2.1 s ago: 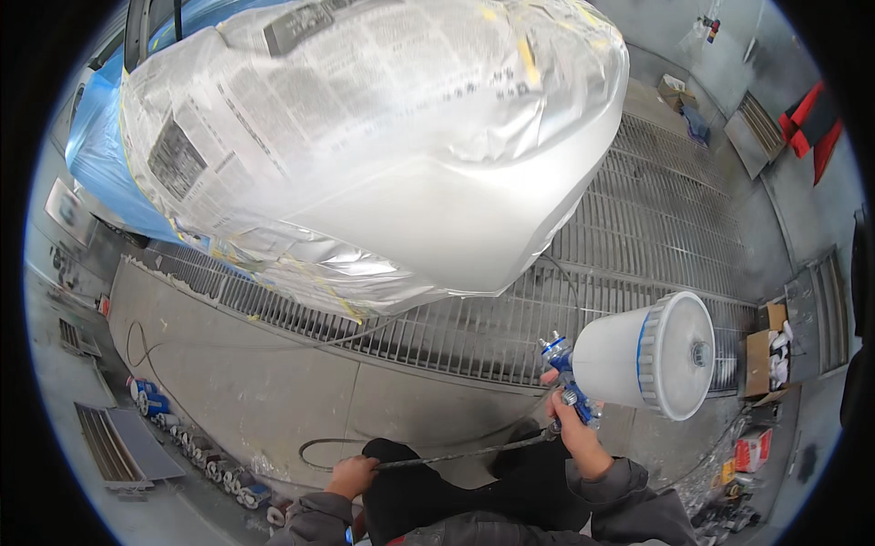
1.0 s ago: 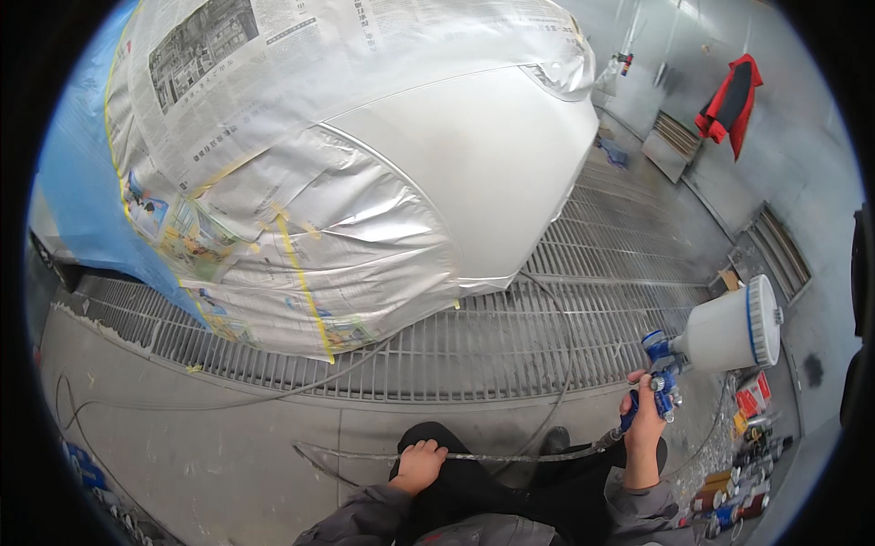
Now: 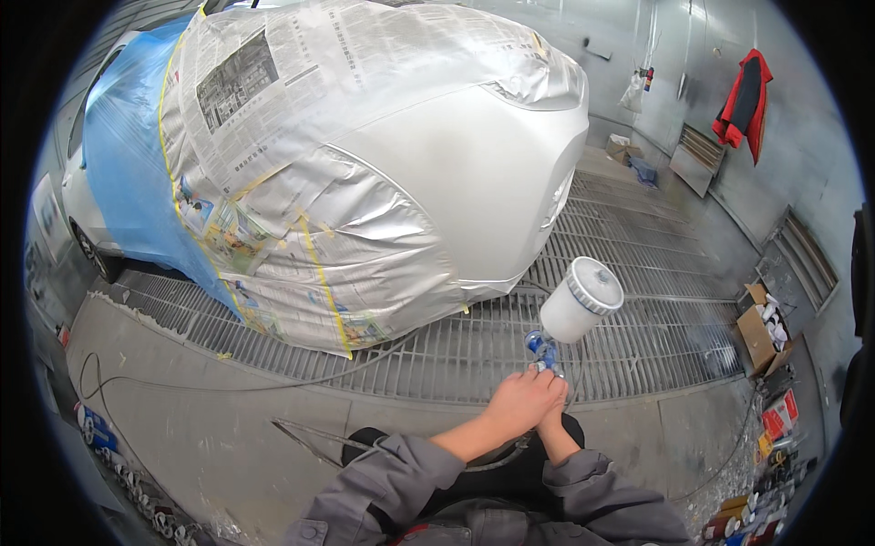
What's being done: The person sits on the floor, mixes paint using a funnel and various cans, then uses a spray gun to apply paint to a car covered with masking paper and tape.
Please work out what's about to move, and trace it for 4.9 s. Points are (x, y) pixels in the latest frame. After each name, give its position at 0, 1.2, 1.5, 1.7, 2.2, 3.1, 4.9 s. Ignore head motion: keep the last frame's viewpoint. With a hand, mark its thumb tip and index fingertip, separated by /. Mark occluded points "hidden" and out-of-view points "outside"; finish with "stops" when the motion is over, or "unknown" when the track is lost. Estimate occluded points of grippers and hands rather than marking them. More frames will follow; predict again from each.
blue spray gun with white paint cup: (566, 318) (551, 316) (547, 317) (548, 320) (544, 321) (603, 317) (487, 275)
paint-spattered air hose: (492, 465) (494, 471) (493, 471) (493, 472) (488, 475) (460, 455) (458, 452)
left hand: (555, 396)/(550, 389) (548, 394)/(544, 392) (545, 395)/(541, 393) (544, 397)/(540, 395) (543, 401)/(538, 398) (354, 462)/(346, 453) (401, 464)/(393, 458)
right hand: (530, 372)/(533, 373) (519, 375)/(521, 373) (516, 376)/(519, 377) (516, 377)/(519, 379) (512, 381)/(515, 387) (560, 354)/(557, 361) (468, 335)/(478, 321)

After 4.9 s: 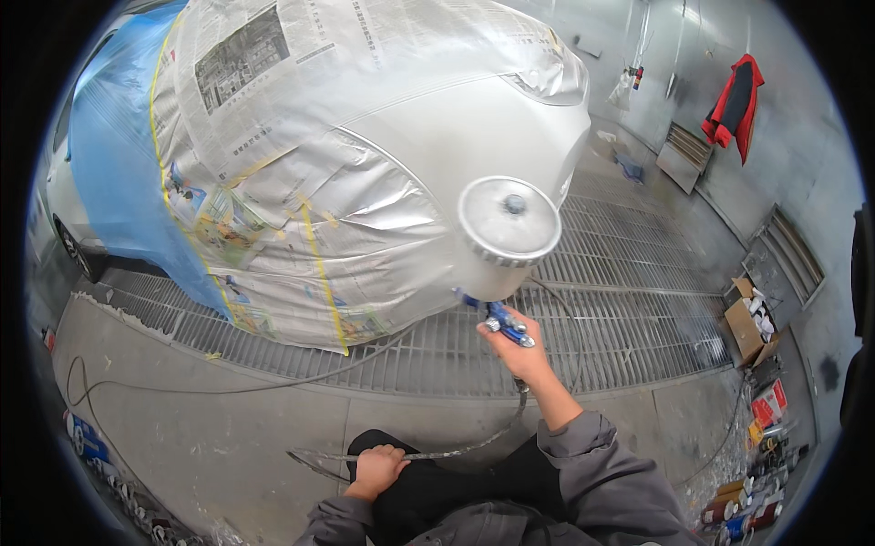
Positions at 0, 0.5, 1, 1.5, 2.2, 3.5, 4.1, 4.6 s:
blue spray gun with white paint cup: (500, 266) (658, 218) (408, 195) (647, 144) (343, 103) (623, 56) (621, 110) (631, 153)
paint-spattered air hose: (472, 446) (509, 432) (461, 447) (553, 416) (528, 472) (717, 185) (730, 247) (722, 265)
left hand: (409, 462)/(400, 457) (405, 458)/(397, 449) (371, 468)/(355, 460) (410, 464)/(391, 458) outside (734, 335)/(718, 351) (758, 383)/(755, 408) (754, 345)/(756, 365)
right hand: (483, 327)/(491, 313) (613, 269)/(612, 282) (432, 272)/(441, 268) (618, 214)/(621, 228) (391, 152)/(401, 147) (637, 84)/(642, 93) (649, 139)/(646, 142) (662, 181)/(654, 184)

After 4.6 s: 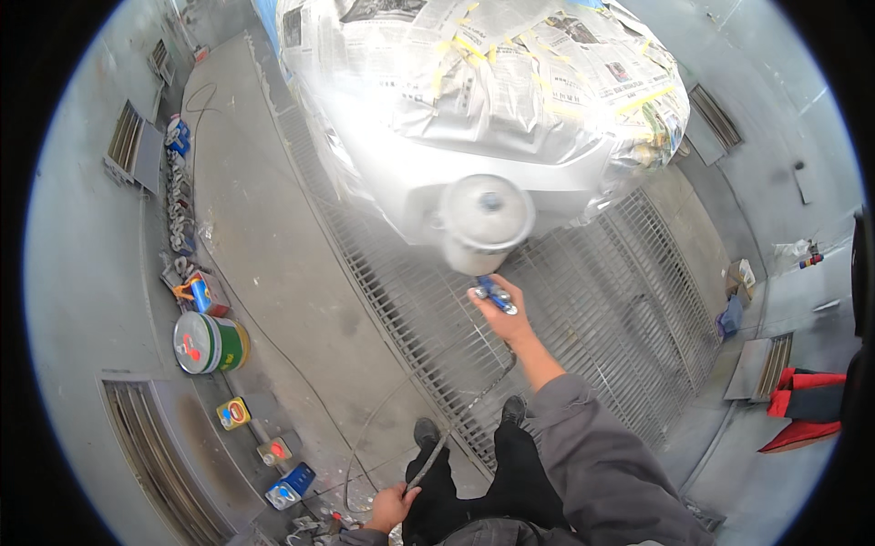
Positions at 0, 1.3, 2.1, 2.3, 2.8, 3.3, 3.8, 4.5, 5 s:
blue spray gun with white paint cup: (483, 243) (434, 315) (618, 284) (630, 276) (472, 313) (499, 320) (626, 274) (671, 214) (661, 190)
paint-spattered air hose: (458, 416) (496, 384) (531, 354) (541, 353) (489, 387) (502, 389) (600, 353) (664, 273) (657, 240)
left hand: (420, 490)/(404, 497) (499, 456)/(491, 448) (512, 437)/(504, 430) (517, 439)/(510, 431) (490, 452)/(482, 446) (496, 445)/(487, 440) (577, 414)/(568, 409) (651, 317)/(642, 316) (658, 284)/(650, 283)
right hand: (471, 292)/(479, 288) (477, 317)/(478, 303) (585, 295)/(585, 299) (598, 287)/(598, 293) (486, 325)/(488, 314) (502, 332)/(501, 320) (617, 295)/(617, 286) (668, 229)/(667, 223) (658, 204)/(658, 207)

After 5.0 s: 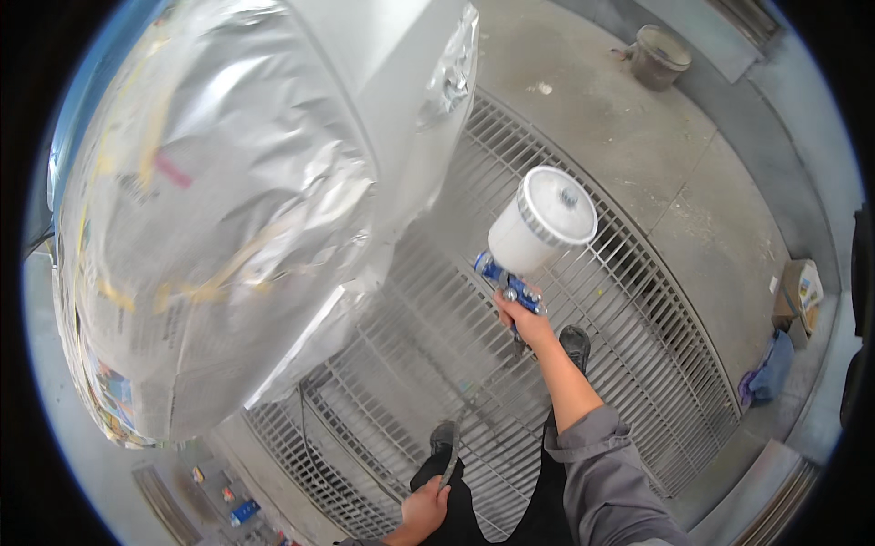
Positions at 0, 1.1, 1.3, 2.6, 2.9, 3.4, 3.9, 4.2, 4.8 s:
blue spray gun with white paint cup: (526, 239) (528, 246) (540, 169) (557, 189) (535, 157) outside outside outside hidden
paint-spattered air hose: (469, 403) (609, 324) (613, 293) (652, 259) (643, 281) (656, 180) (718, 198) (760, 242) (762, 184)
left hand: (449, 488)/(440, 477) (674, 381)/(657, 382) (689, 354)/(673, 355) (719, 293)/(704, 300) (721, 309)/(705, 316) (725, 279)/(706, 284) (741, 329)/(719, 332) (766, 377)/(748, 371) (752, 347)/(731, 348)
right hand: (496, 297)/(502, 302) (554, 255)/(539, 246) (560, 217)/(546, 209) (577, 191)/(562, 178) (564, 212)/(546, 200) (595, 46)/(601, 48) (607, 13)/(607, 15) (588, 21)/(597, 31) outside

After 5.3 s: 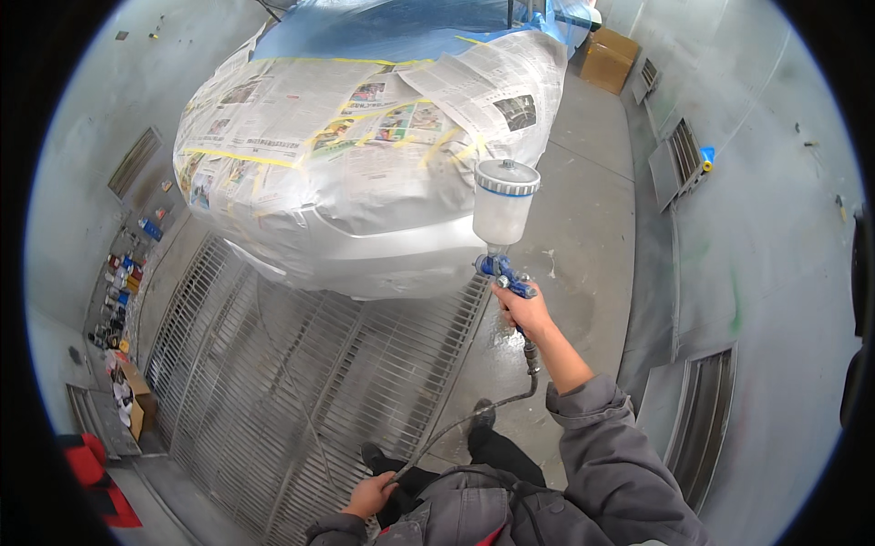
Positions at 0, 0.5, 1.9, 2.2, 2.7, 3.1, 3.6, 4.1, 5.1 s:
blue spray gun with white paint cup: (500, 225) (577, 185) (563, 273) (566, 250) (556, 273) (540, 292) (541, 273) (440, 399) (272, 305)
paint-spattered air hose: (465, 419) (551, 371) (552, 360) (550, 352) (535, 358) (533, 370) (511, 360) (477, 440) (261, 505)
left hand: (396, 486)/(395, 474) (480, 462)/(474, 451) (535, 448)/(527, 443) (539, 441)/(529, 437) (534, 436)/(523, 432) (535, 441)/(524, 439) (528, 428)/(519, 427) (472, 484)/(466, 479) (205, 495)/(198, 485)
right hand: (494, 286)/(504, 299) (574, 243)/(582, 252) (563, 300)/(560, 293) (560, 283)/(560, 280) (548, 299)/(546, 293) (535, 318)/(533, 313) (526, 300)/(527, 300) (471, 399)/(460, 379) (271, 367)/(280, 369)

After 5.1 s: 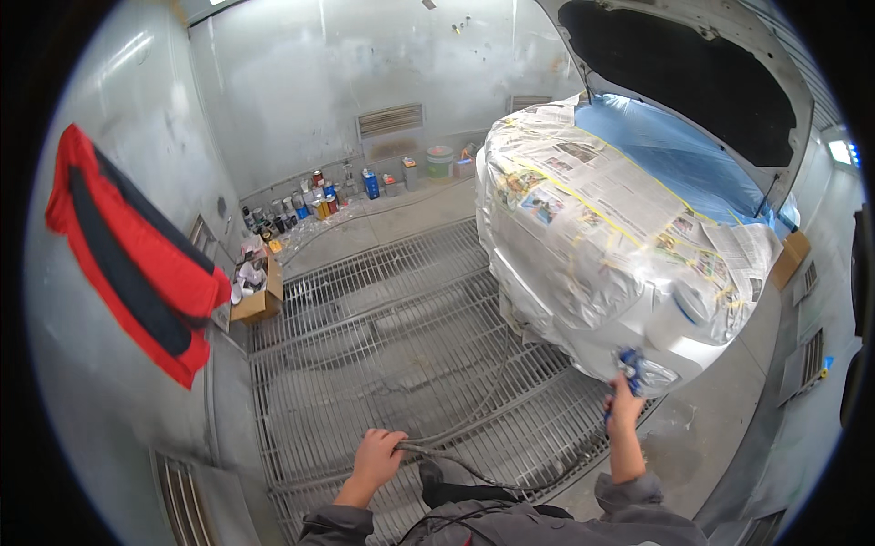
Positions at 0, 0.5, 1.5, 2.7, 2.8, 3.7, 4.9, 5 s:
blue spray gun with white paint cup: (663, 332) (419, 119) (414, 79) (427, 81) (424, 89) (403, 150) (470, 116) (472, 117)
paint-spattered air hose: (506, 486) (355, 285) (351, 128) (434, 104) (442, 113) (436, 167) (453, 147) (454, 145)
left hand: (400, 450)/(402, 437) (305, 283)/(307, 274) (350, 131)/(352, 128) (458, 109)/(461, 107) (467, 120)/(470, 120) (468, 181)/(470, 184) (467, 168)/(468, 169) (468, 166)/(469, 167)
right hand: (621, 372)/(620, 377) (405, 167)/(409, 175) (403, 94)/(409, 100) (432, 92)/(437, 95) (433, 100)/(436, 102) (412, 162)/(411, 164) (468, 126)/(467, 129) (470, 124)/(469, 128)

